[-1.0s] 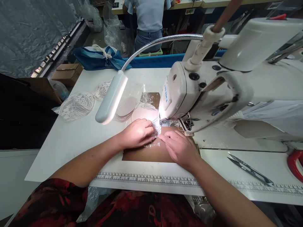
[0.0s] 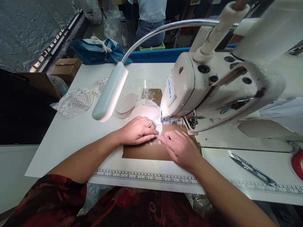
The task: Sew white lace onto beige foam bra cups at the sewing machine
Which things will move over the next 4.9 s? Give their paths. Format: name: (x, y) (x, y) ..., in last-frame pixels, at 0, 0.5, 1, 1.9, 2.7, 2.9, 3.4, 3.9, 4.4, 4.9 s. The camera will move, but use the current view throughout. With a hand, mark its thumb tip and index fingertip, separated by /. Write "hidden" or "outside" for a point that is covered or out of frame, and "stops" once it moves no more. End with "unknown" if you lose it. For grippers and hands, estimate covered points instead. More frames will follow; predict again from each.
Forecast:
beige foam bra cup with white lace: (148, 113) (148, 114) (148, 112) (147, 108) (149, 117) (153, 131) (152, 126) (152, 128) (151, 129) (152, 136)
left hand: (155, 137)/(159, 135) (156, 138)/(159, 135) (156, 134)/(161, 128) (157, 129)/(162, 124) (157, 136)/(151, 121) (155, 151)/(151, 134) (155, 135)/(153, 138) (155, 127)/(145, 130) (155, 127)/(144, 130) (155, 135)/(146, 140)
right hand: (167, 142)/(158, 138) (171, 140)/(161, 135) (170, 140)/(162, 138) (172, 133)/(162, 127) (171, 133)/(162, 126) (170, 132)/(163, 127) (170, 134)/(162, 128) (164, 133)/(162, 131) (158, 137)/(161, 130) (164, 150)/(162, 154)

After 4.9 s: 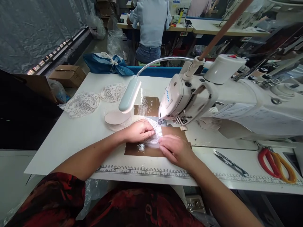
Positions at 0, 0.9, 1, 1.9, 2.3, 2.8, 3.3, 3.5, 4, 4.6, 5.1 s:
beige foam bra cup with white lace: (152, 134) (148, 128) (148, 128) (146, 121) (146, 120) (147, 115) (146, 112) (145, 111) (140, 113) (142, 138) (142, 148)
black thread snips: (232, 164) (232, 164) (232, 164) (232, 164) (232, 164) (232, 164) (232, 164) (232, 164) (232, 164) (220, 156) (190, 146)
left hand: (155, 133)/(147, 138) (156, 139)/(159, 128) (157, 138)/(158, 127) (158, 133)/(160, 128) (157, 134)/(159, 129) (150, 128)/(156, 124) (147, 123)/(153, 119) (147, 122)/(152, 117) (143, 121)/(146, 121) (141, 129)/(140, 114) (146, 135)/(146, 134)
right hand: (162, 145)/(160, 149) (167, 147)/(160, 144) (167, 146)/(160, 143) (167, 144)/(160, 139) (166, 143)/(160, 140) (166, 138)/(159, 132) (165, 136)/(159, 128) (164, 136)/(159, 129) (194, 149)/(188, 138) (225, 162)/(218, 152) (187, 151)/(179, 139)

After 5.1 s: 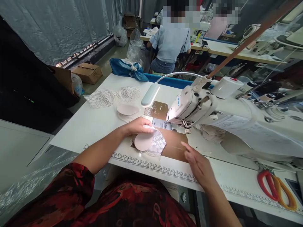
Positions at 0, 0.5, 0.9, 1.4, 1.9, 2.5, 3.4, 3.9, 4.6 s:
beige foam bra cup with white lace: (149, 143) (148, 147) (149, 148) (149, 150) (153, 154) (155, 155) (154, 156) (153, 155) (168, 162)
beige foam bra cup with white lace: (128, 111) (128, 111) (128, 111) (128, 111) (128, 111) (128, 111) (128, 111) (143, 125) (142, 141)
black thread snips: (191, 151) (160, 133) (159, 135) (162, 132) (163, 135) (166, 138) (161, 138) (161, 136) (161, 133)
left hand: (154, 132)/(153, 132) (156, 135)/(155, 138) (158, 137)/(152, 140) (159, 138)/(156, 141) (148, 136)/(157, 129) (160, 138)/(159, 142) (160, 141)/(157, 145) (149, 122)/(147, 122) (150, 127)/(149, 126)
right hand: (188, 153)/(182, 143) (160, 136)/(156, 132) (158, 136)/(156, 135) (158, 134)/(157, 132) (156, 139)/(159, 138) (161, 139)/(161, 137) (159, 139)/(157, 140) (157, 143)/(152, 136) (154, 134)/(151, 133)

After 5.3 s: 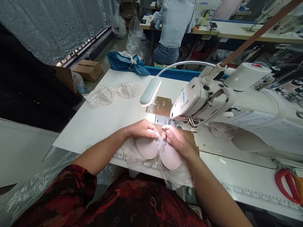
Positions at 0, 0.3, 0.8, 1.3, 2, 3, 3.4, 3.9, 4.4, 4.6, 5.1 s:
beige foam bra cup with white lace: (144, 148) (145, 148) (146, 148) (143, 144) (149, 146) (150, 148) (150, 150) (162, 137) (164, 133) (163, 129) (165, 125)
black thread snips: (165, 131) (162, 134) (164, 131) (165, 134) (167, 131) (160, 133) (166, 134) (179, 135) (171, 138) stops
left hand: (159, 138)/(157, 138) (160, 138)/(157, 138) (159, 139)/(158, 139) (145, 132)/(148, 130) (159, 135)/(153, 136) (161, 137)/(150, 138) (160, 138)/(161, 137) (160, 124)/(164, 118) (164, 133)/(167, 125) (164, 131)/(168, 123) (163, 128)/(170, 125)
right hand: (166, 131)/(160, 131) (162, 136)/(159, 134) (161, 133)/(160, 131) (161, 134)/(163, 143) (162, 132)/(159, 129) (160, 135)/(159, 135) (160, 133)/(167, 141) (176, 134)/(178, 139) (175, 139)/(169, 134) (173, 137)/(169, 132) (174, 139)/(167, 131)

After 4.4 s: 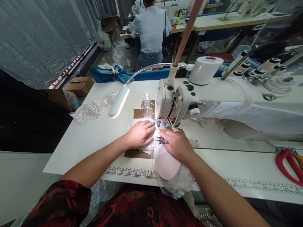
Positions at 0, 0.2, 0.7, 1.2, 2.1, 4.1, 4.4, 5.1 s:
beige foam bra cup with white lace: (168, 166) (168, 165) (168, 166) (169, 164) (109, 102) (114, 99) stops
beige foam bra cup with white lace: (149, 138) (148, 135) (148, 132) (147, 126) (82, 110) (88, 114) stops
black thread snips: (162, 140) (162, 139) (161, 139) (173, 137) hidden (268, 179) (268, 184) hidden
stack of lace bra cups: (213, 124) (213, 124) (213, 124) (213, 124) hidden hidden (205, 132) (235, 148)
left hand: (153, 137)/(156, 128) (153, 135)/(157, 125) (151, 132)/(158, 127) (149, 129)/(156, 123) (80, 106)/(83, 102) unknown
right hand: (165, 141)/(159, 137) (164, 139)/(159, 134) (165, 141)/(158, 134) (168, 139)/(168, 137) (110, 109)/(104, 104) (235, 173)/(222, 161) (235, 174)/(223, 163) (263, 176)/(249, 166)

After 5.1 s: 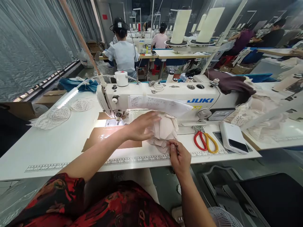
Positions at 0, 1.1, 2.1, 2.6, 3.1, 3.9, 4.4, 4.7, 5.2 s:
stack of lace bra cups: (163, 131) (163, 133) (145, 127) stops
beige cup with lace and mesh: hidden hidden (66, 151) (55, 144) stops
lace-covered bra cup: hidden hidden (101, 145) (92, 147) (89, 162) (96, 148) (95, 140) (94, 139) (85, 150)
left hand: (153, 133)/(162, 119) (138, 137)/(147, 131) (68, 133)/(75, 137) (91, 145)/(96, 145) (85, 165)/(96, 136) (87, 156)/(93, 150) (82, 150)/(91, 140) (95, 155)/(101, 144) (84, 158)/(92, 139)
right hand: (172, 144)/(168, 140) (141, 147)/(143, 138) (103, 139)/(106, 138) (96, 144)/(89, 144) (86, 164)/(88, 164) (97, 150)/(103, 144) (102, 140)/(106, 148) (94, 139)/(99, 144) (87, 152)/(89, 154)

